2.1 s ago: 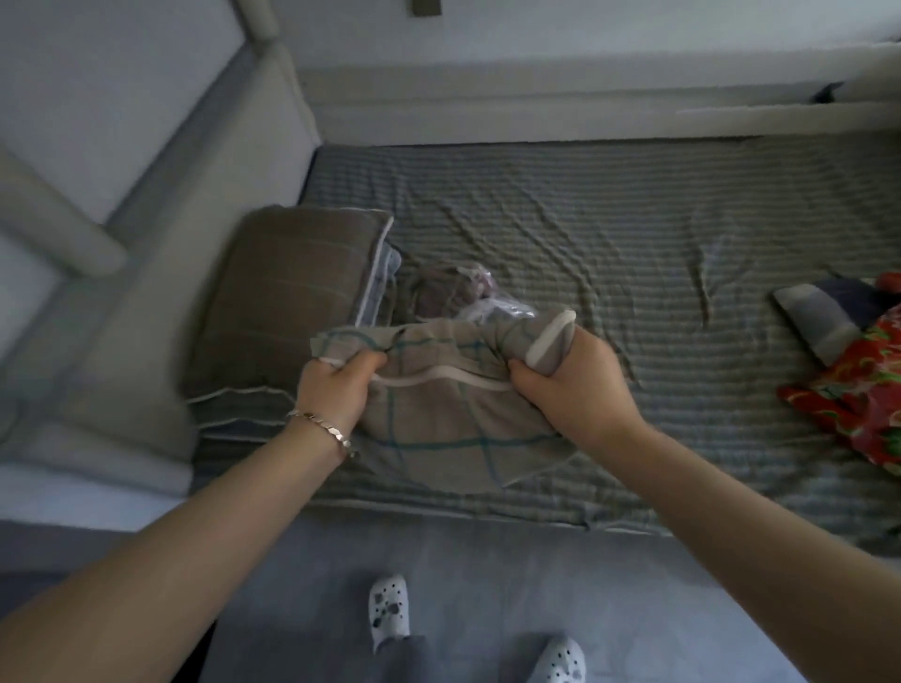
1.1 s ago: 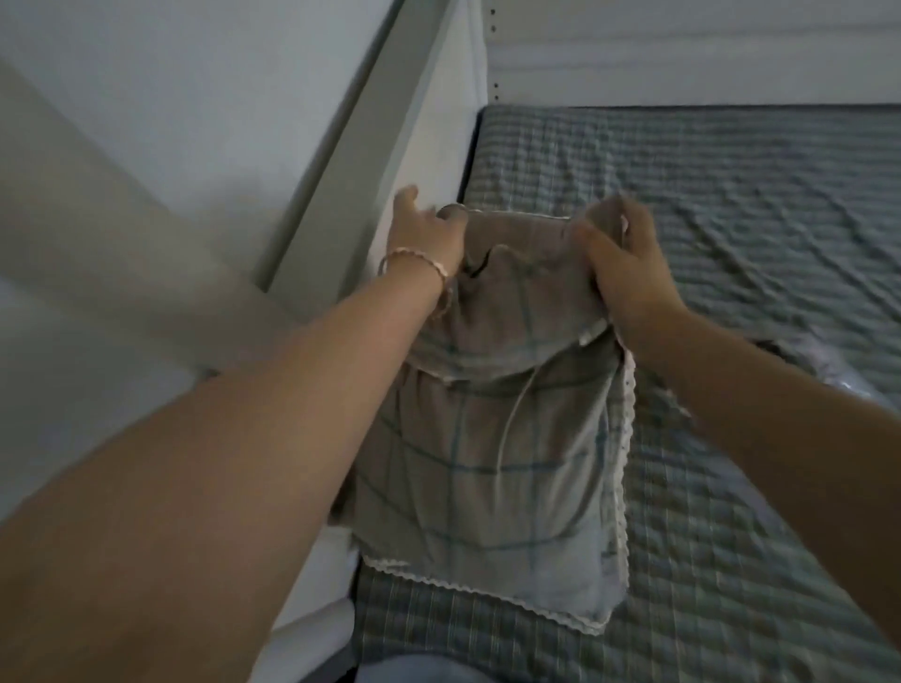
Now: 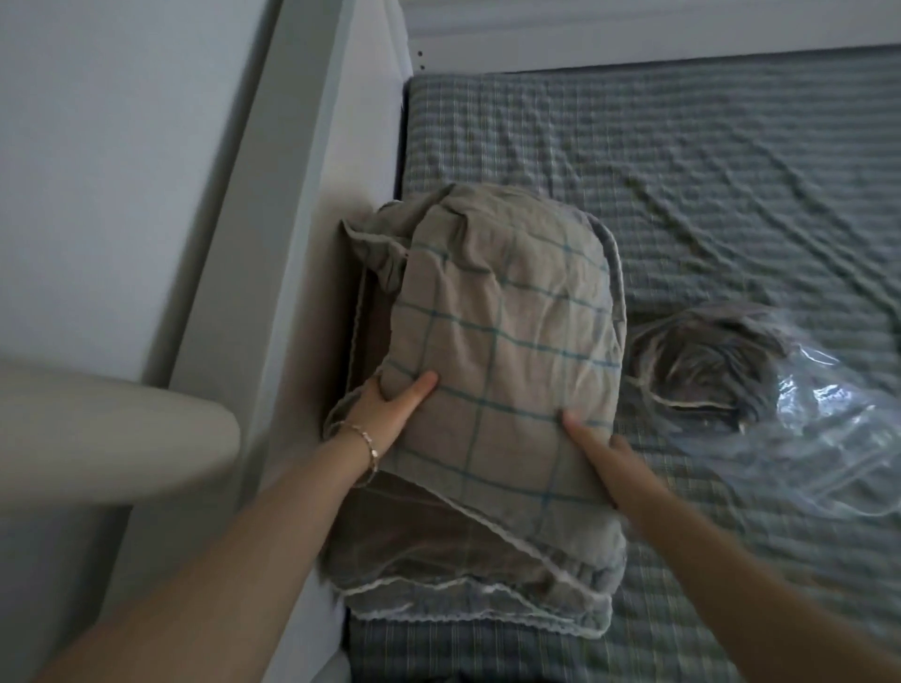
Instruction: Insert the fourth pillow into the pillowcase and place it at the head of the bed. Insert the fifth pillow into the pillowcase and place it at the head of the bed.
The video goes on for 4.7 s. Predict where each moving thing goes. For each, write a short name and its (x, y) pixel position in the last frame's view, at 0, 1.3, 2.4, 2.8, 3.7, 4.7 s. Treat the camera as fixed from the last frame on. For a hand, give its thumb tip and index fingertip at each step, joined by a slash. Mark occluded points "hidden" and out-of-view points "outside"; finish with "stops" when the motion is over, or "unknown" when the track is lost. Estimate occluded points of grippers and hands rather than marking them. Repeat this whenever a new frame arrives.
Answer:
grey pillow with teal checks: (496, 380) (472, 386) (480, 374) (454, 384) (461, 369) (461, 369)
clear plastic zip bag: (767, 401) (767, 401) (767, 401) (767, 401) (784, 402) (851, 393)
brown lace-trimmed pillowcase: (704, 369) (704, 369) (704, 369) (704, 369) (704, 369) outside
left hand: (433, 370)/(398, 373) (398, 227)/(354, 198) (466, 378)/(459, 335) (393, 393)/(376, 360) (860, 416)/(843, 350) (782, 456)/(797, 368)
right hand: (550, 405)/(570, 428) (537, 274)/(560, 251) (508, 356)/(524, 333) (560, 493)/(572, 481) outside outside

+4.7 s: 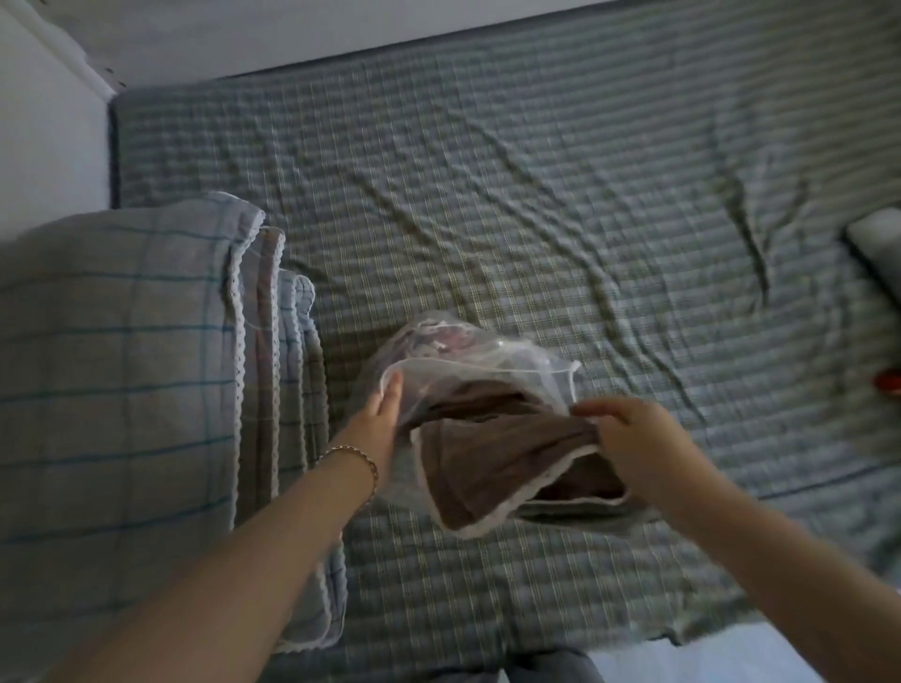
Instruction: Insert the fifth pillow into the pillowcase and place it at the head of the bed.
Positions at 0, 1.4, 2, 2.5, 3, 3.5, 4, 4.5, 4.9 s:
clear plastic zip bag: (458, 373) (455, 451) stops
brown lace-trimmed pillowcase: (507, 465) outside outside outside outside outside outside outside outside
left hand: (394, 449)/(400, 361) outside outside outside outside (837, 287)/(816, 284) outside outside outside/(896, 286)
right hand: (587, 424)/(552, 411) outside outside outside outside outside outside outside outside

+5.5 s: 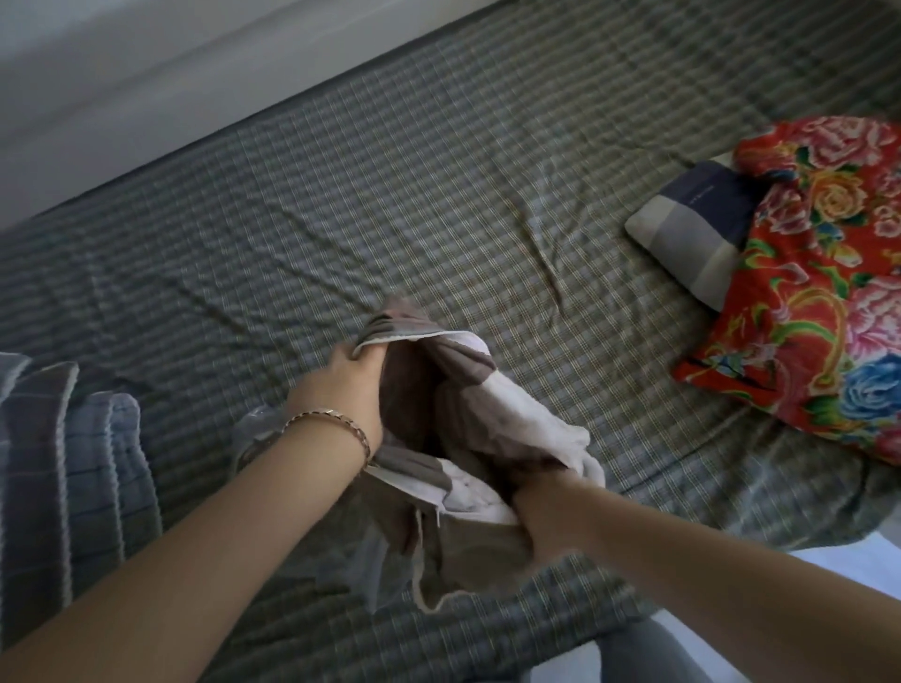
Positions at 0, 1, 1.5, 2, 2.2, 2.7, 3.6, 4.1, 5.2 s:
brown lace-trimmed pillowcase: (458, 451) (657, 335) (630, 351) (604, 366) (587, 336) (590, 306) (566, 317) (532, 345) (629, 318)
red floral pillow: (816, 289) (869, 260) outside (840, 350) (745, 376) (717, 328) (707, 348) (750, 348) (707, 456)
left hand: (364, 402)/(381, 319) (639, 272)/(633, 242) unknown
right hand: (518, 545)/(515, 502) (757, 280)/(807, 264) (843, 272)/(836, 237) outside/(867, 383) (797, 370)/(796, 335) (703, 336)/(694, 321) (691, 343)/(679, 316) (733, 362)/(740, 323) (659, 464)/(622, 443)

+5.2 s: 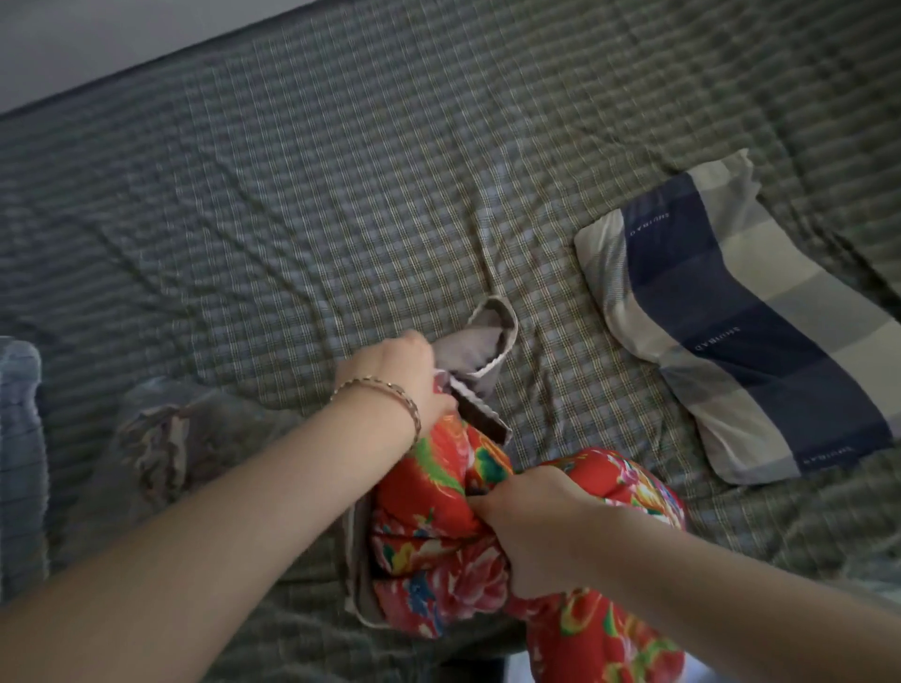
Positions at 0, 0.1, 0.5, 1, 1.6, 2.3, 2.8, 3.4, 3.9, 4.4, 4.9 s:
brown lace-trimmed pillowcase: (465, 373) (454, 388) (465, 393) (419, 403) (424, 388) (430, 396) (468, 358) (494, 374) (472, 378) (489, 362) (512, 364)
red floral pillow: (521, 556) (511, 557) (524, 554) (510, 544) (500, 528) (579, 544) (548, 496) (573, 500) (539, 506) (543, 515) (545, 511)
left hand: (453, 382)/(420, 356) (407, 381)/(396, 367) (428, 402)/(427, 399) (343, 382)/(350, 385) (367, 388)/(371, 385) (478, 482)/(510, 463) (376, 379)/(377, 399) (512, 552)/(486, 563) (437, 394)/(428, 396) (486, 404)/(463, 395) (411, 405)/(406, 409)
right hand: (477, 548)/(452, 510) (488, 559)/(448, 521) (508, 552)/(461, 452) (486, 530)/(411, 481) (487, 516)/(412, 471) (493, 478)/(459, 393) (549, 441)/(543, 396) (586, 381)/(581, 363) (507, 431)/(516, 416) (553, 411)/(545, 387) (569, 405)/(573, 386)

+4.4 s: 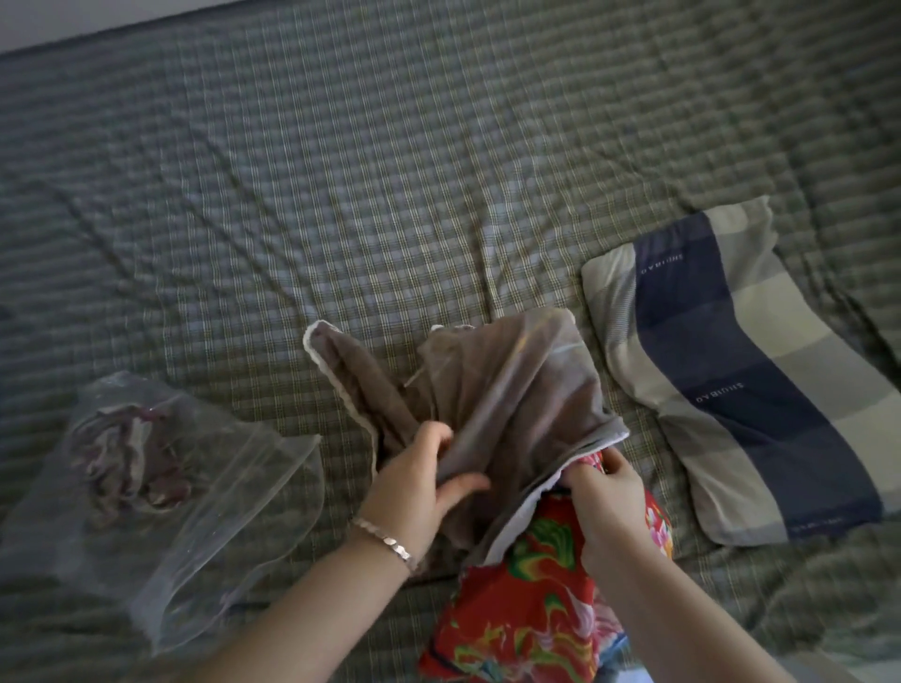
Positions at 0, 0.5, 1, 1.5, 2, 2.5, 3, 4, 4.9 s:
brown lace-trimmed pillowcase: (493, 415) (514, 410) (539, 413) (528, 400) (499, 404) (504, 399) (468, 371) (468, 371) (406, 565)
red floral pillow: (535, 591) (538, 587) (547, 589) (553, 579) (554, 581) (545, 588) (535, 521) (541, 520) outside
left hand: (484, 459)/(460, 447) (401, 444)/(395, 447) (416, 504)/(415, 477) (483, 464)/(458, 505) (490, 421)/(483, 436) (514, 469)/(506, 445) (495, 513)/(459, 471) (487, 603)/(531, 556) (512, 455)/(481, 489)
right hand: (555, 471)/(550, 445) (574, 468)/(581, 448) (633, 439)/(614, 439) (549, 468)/(563, 447) (480, 502)/(486, 456) (516, 459)/(536, 421) (511, 425)/(557, 355) (518, 550)/(575, 504) outside

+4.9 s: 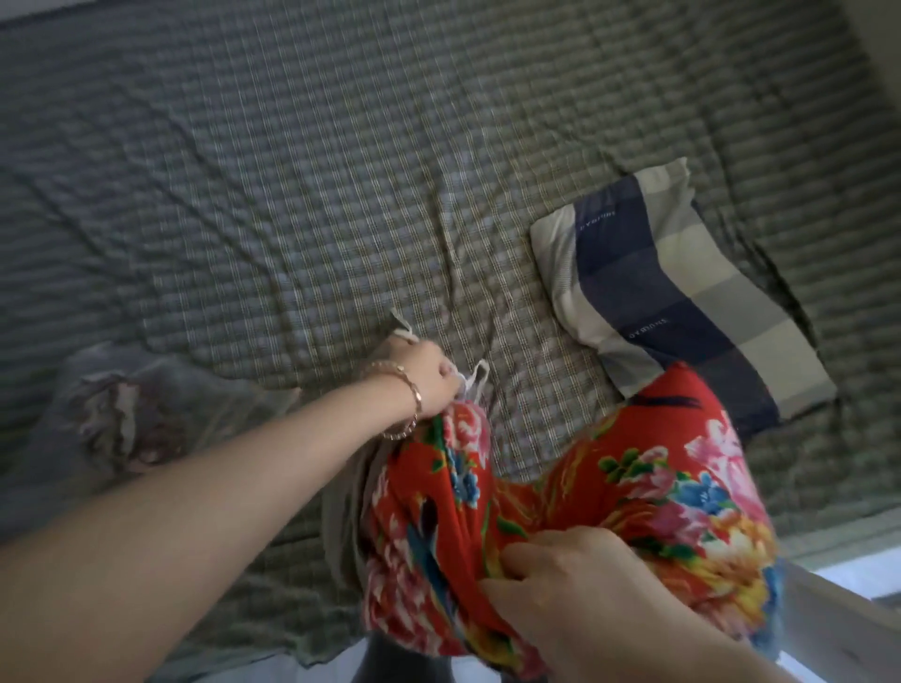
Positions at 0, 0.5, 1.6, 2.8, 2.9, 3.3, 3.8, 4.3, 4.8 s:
brown lace-trimmed pillowcase: (373, 465) (431, 412) (420, 329) (421, 375) (427, 360) (396, 411) (401, 427) (397, 429) (392, 427)
red floral pillow: (563, 514) (561, 531) (527, 484) (511, 500) (495, 487) (475, 546) (484, 536) stops
left hand: (459, 371)/(433, 398) (424, 463)/(461, 429) (419, 322)/(406, 358) (379, 466)/(372, 430) (379, 434)/(358, 399) (364, 539)/(366, 532) (350, 447)/(349, 453) (352, 445)/(349, 461) (324, 439)/(326, 444)
right hand: (507, 615)/(516, 636) (498, 597)/(477, 512) (514, 485)/(527, 443) (476, 452)/(483, 400) (470, 432)/(493, 384) (452, 524)/(460, 472) (418, 420)/(423, 390) (438, 414)/(439, 387) (444, 394)/(454, 391)

